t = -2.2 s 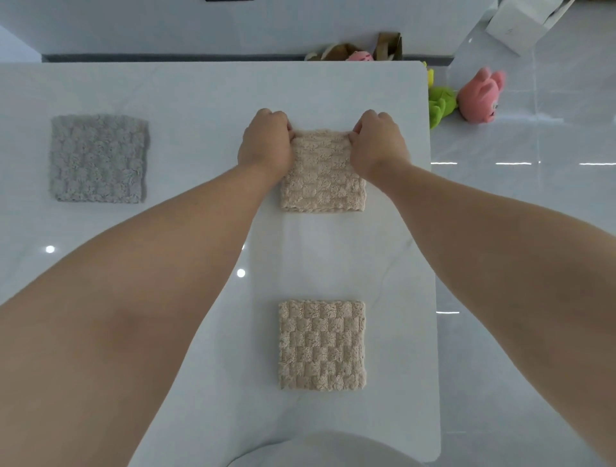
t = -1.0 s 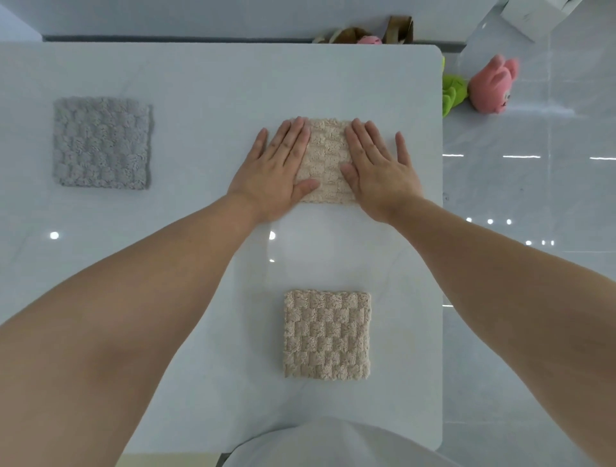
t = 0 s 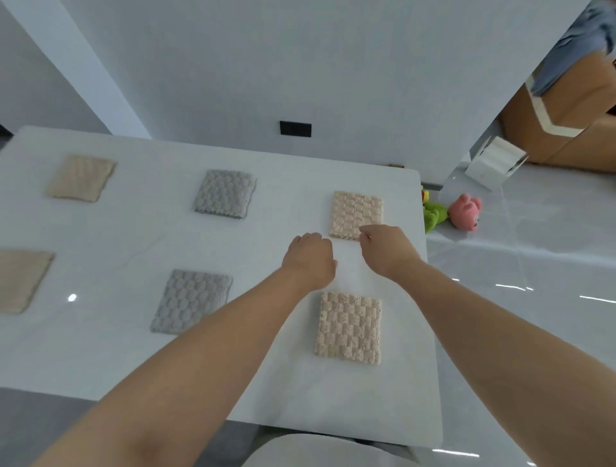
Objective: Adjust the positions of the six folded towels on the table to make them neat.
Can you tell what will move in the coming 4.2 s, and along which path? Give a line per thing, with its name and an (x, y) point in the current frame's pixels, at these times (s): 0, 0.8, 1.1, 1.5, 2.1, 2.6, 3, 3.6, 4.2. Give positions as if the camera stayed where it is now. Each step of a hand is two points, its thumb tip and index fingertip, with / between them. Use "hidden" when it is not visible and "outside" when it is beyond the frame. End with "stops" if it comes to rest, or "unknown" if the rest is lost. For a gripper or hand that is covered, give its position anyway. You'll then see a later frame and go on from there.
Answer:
left hand: (332, 256)/(321, 253) (295, 276)/(290, 257) (229, 245)/(231, 230) (165, 226)/(182, 215) (192, 205)/(204, 203) (194, 201)/(192, 208) (205, 163)/(210, 159) (205, 172)/(209, 171) (222, 196)/(230, 177)
right hand: (372, 237)/(365, 249) (328, 249)/(322, 234) (267, 235)/(268, 221) (217, 229)/(222, 218) (234, 211)/(230, 204) (240, 211)/(235, 210) (245, 170)/(249, 166) (249, 178)/(253, 176) (230, 197)/(244, 178)

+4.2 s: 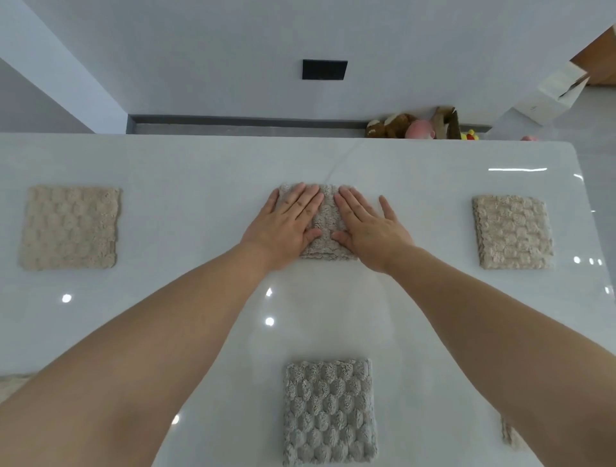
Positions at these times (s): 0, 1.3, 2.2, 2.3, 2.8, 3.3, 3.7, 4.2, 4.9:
beige textured folded towel: (10, 384) (10, 384) (10, 384) (10, 384) (10, 384) (10, 384) (39, 425) (52, 421) (34, 425)
left hand: (320, 229)/(317, 192) (311, 267)/(285, 197) (294, 337)/(285, 284) (265, 351)/(259, 299) (53, 408)/(73, 357) outside outside outside/(11, 381) outside
right hand: (334, 231)/(341, 191) (328, 250)/(343, 186) (334, 285)/(334, 240) (308, 306)/(307, 259) (126, 400)/(139, 350) (6, 448)/(27, 406) (48, 388)/(66, 363) (70, 380)/(72, 381) outside

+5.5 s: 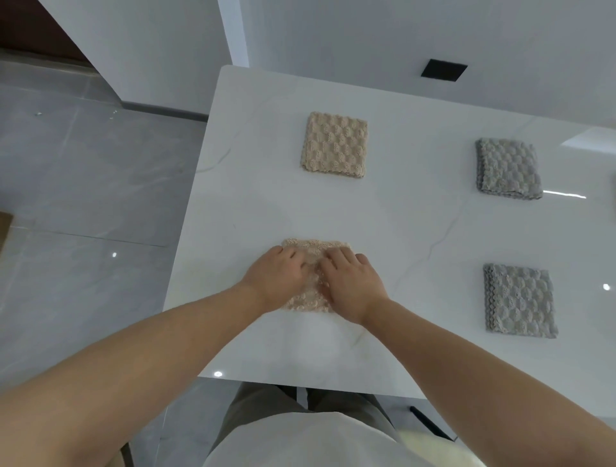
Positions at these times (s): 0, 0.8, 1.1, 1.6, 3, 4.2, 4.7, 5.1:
left hand: (288, 286)/(288, 279) (300, 301)/(307, 243) (300, 280)/(299, 225) (296, 174)/(309, 173) (301, 151)/(298, 156) (302, 152)/(296, 153) (308, 150)/(308, 148) (326, 141)/(321, 130)
right hand: (325, 287)/(329, 272) (327, 308)/(334, 249) (334, 271)/(341, 233) (364, 194)/(359, 182) (362, 174)/(356, 157) (354, 176)/(352, 158) (364, 167)/(350, 151) (355, 150)/(356, 130)

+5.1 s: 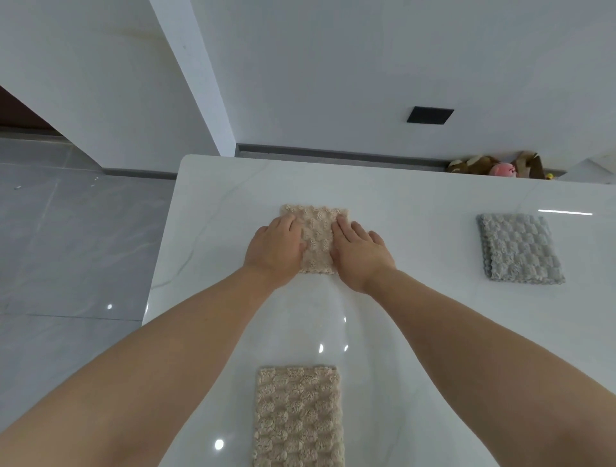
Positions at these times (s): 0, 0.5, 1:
left hand: (302, 238)/(297, 223) (281, 208)/(288, 208) (291, 211)/(294, 203)
right hand: (336, 247)/(337, 220) (346, 212)/(342, 212) (341, 208)/(339, 198)

